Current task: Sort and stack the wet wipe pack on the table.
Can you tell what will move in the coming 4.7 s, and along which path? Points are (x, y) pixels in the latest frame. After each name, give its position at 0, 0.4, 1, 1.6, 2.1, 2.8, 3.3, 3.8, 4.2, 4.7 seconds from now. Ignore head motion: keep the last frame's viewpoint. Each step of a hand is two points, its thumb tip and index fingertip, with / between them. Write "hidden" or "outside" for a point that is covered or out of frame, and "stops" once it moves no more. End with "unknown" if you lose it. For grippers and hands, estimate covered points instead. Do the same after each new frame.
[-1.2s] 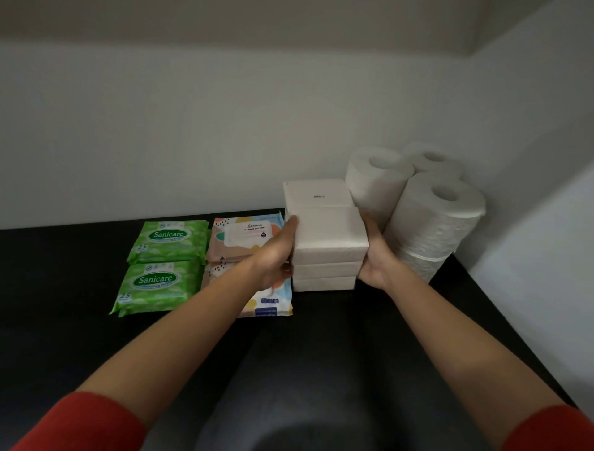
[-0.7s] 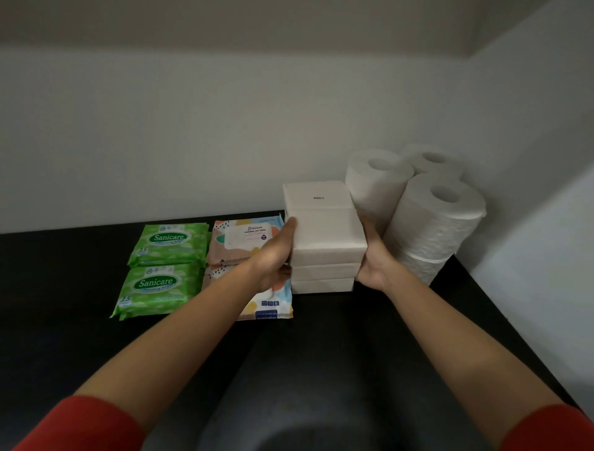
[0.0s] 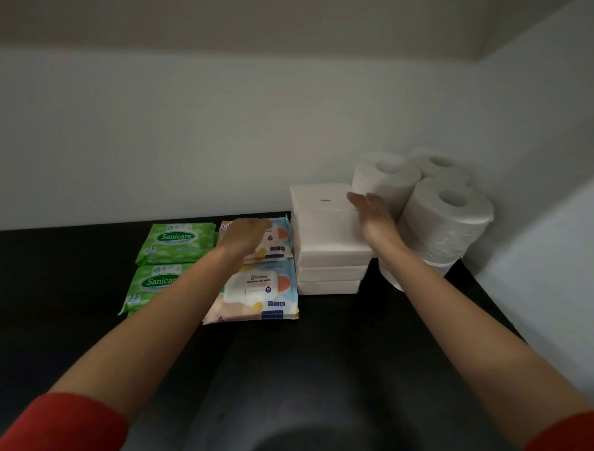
left hand: (267, 220)/(267, 229) (251, 247)/(238, 227) (236, 255)/(236, 231) (238, 256)/(234, 233) (236, 255)/(232, 238) (237, 253)/(235, 236) (236, 237)/(234, 219) (300, 253)/(300, 228) (450, 286)/(436, 250) (440, 253)/(401, 258)
right hand: (348, 192)/(354, 196) (272, 207)/(283, 182) (259, 265)/(255, 240) (264, 260)/(253, 230) (264, 259)/(252, 229) (260, 259)/(257, 231) (248, 235)/(246, 208) (329, 241)/(343, 209) (478, 252)/(493, 244) (506, 246)/(485, 256)

